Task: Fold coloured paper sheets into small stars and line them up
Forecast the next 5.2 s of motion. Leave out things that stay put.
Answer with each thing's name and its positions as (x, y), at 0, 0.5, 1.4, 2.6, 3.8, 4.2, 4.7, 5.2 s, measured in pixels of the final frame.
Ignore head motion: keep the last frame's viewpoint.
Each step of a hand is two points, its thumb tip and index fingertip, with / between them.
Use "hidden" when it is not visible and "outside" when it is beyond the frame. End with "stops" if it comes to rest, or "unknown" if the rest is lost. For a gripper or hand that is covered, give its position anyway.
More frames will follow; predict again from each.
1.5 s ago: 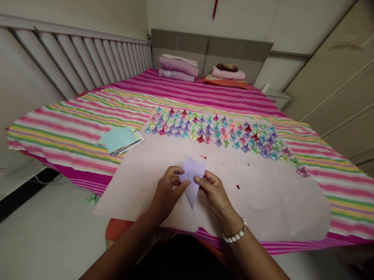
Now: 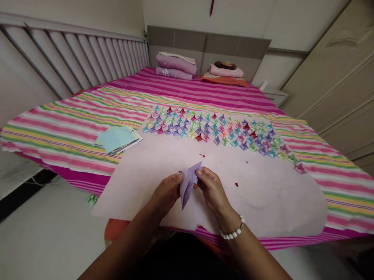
lavender origami paper: (188, 182) (190, 181) (186, 184) (184, 182) (191, 182) (190, 173) (190, 177) (188, 171)
left hand: (185, 174)/(193, 181) (186, 174)/(187, 179) (184, 185)/(183, 168) (186, 182)/(185, 174) (189, 178)/(192, 180) (185, 177)/(194, 175) (188, 176)/(182, 191) (187, 177)/(187, 180)
right hand: (196, 171)/(195, 177) (189, 179)/(190, 178) (190, 179)/(185, 174) (193, 181)/(183, 176) (195, 179)/(193, 177) (197, 184)/(195, 168) (192, 176)/(193, 179) (191, 178)/(192, 180)

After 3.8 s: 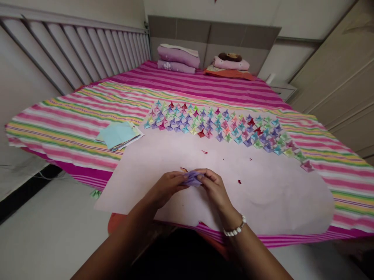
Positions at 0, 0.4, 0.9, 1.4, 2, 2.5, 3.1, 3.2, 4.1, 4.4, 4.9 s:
lavender origami paper: (192, 179) (191, 170) (192, 174) (190, 168) (189, 170) (187, 172) stops
left hand: (190, 175)/(194, 177) (186, 174)/(196, 172) (189, 173)/(183, 188) (188, 174)/(188, 177) (189, 179)/(187, 165) (185, 180)/(188, 168) (183, 178)/(193, 179) (181, 179)/(193, 178) (188, 175)/(177, 159) (182, 170)/(175, 156) (187, 179)/(187, 174)
right hand: (197, 176)/(194, 173) (198, 181)/(196, 164) (194, 173)/(195, 176) (192, 175)/(193, 177) (190, 178)/(192, 179) (189, 180)/(192, 183) (192, 181)/(191, 180) (195, 181)/(192, 178) (187, 177)/(191, 178) (190, 174)/(193, 179) (190, 177)/(194, 178)

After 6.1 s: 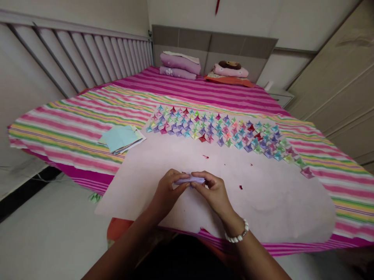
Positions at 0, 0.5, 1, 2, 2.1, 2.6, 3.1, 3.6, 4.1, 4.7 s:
left hand: (188, 183)/(190, 177) (189, 183)/(192, 183) (182, 173)/(186, 175) (190, 182)/(185, 181) (189, 183)/(183, 183) (191, 182)/(189, 180) (191, 183)/(189, 176) (189, 183)/(189, 175) (194, 185)/(193, 175) (190, 179)/(192, 179)
right hand: (192, 183)/(191, 175) (191, 183)/(194, 182) (193, 181)/(195, 183) (196, 177)/(197, 184) (197, 176)/(197, 184) (193, 180)/(192, 181) (193, 182)/(189, 181) (195, 182)/(190, 180) (198, 179)/(197, 174) (195, 178)/(194, 177)

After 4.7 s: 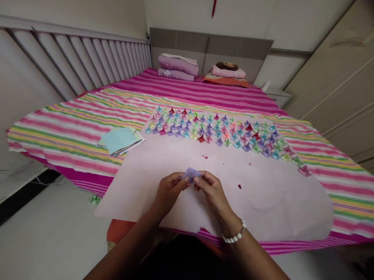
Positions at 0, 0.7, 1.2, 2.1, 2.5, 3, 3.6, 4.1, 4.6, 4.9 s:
lavender origami paper: (191, 175) (190, 179) (186, 180) (187, 181) (189, 175) (191, 176) (191, 178) (191, 181) stops
left hand: (189, 179)/(191, 179) (191, 173)/(190, 182) (184, 169)/(184, 181) (184, 168)/(185, 179) (190, 179)/(189, 182) (194, 181)/(190, 181) (193, 183)/(185, 174) stops
right hand: (194, 178)/(193, 177) (186, 183)/(189, 190) (184, 187)/(186, 195) (186, 188)/(191, 194) (190, 184)/(191, 184) (196, 179)/(197, 171) (194, 182)/(194, 172) (194, 184)/(194, 175) (194, 188)/(197, 179) (193, 188)/(193, 179)

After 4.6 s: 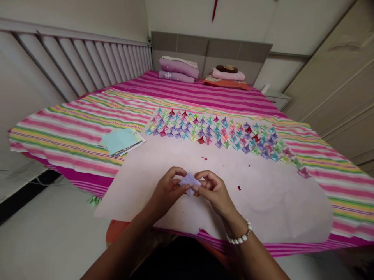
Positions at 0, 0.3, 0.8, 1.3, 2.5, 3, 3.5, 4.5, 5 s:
left hand: (191, 185)/(185, 176) (192, 187)/(185, 178) (193, 189)/(190, 186) (189, 187)/(190, 183) (193, 184)/(191, 186) (189, 180)/(189, 184) (190, 180)/(191, 179) (190, 184)/(189, 184) (184, 184)/(187, 183)
right hand: (193, 189)/(196, 180) (192, 189)/(192, 180) (193, 187)/(195, 184) (194, 186)/(193, 183) (190, 185)/(193, 172) (195, 180)/(197, 163) (198, 180)/(195, 166) (191, 185)/(192, 184) (194, 187)/(194, 182)

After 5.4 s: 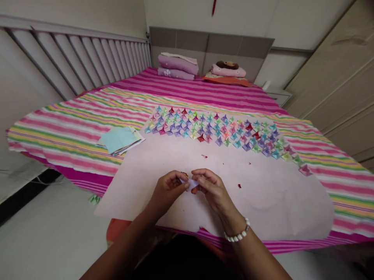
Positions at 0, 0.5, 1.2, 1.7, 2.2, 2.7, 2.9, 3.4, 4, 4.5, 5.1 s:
left hand: (191, 185)/(187, 181) (192, 182)/(191, 182) (190, 181)/(190, 177) (189, 183)/(184, 181) (190, 181)/(188, 179) (193, 183)/(191, 178) (191, 183)/(192, 178) (190, 184)/(191, 175) (192, 185)/(196, 182) (189, 180)/(188, 180) (190, 176)/(189, 185)
right hand: (198, 179)/(193, 175) (192, 182)/(195, 183) (195, 179)/(198, 183) (198, 175)/(195, 183) (192, 179)/(192, 182) (192, 180)/(191, 181) (191, 181)/(189, 183) (193, 182)/(190, 181) (193, 177)/(192, 179) (189, 184)/(190, 184) (186, 186)/(187, 192)

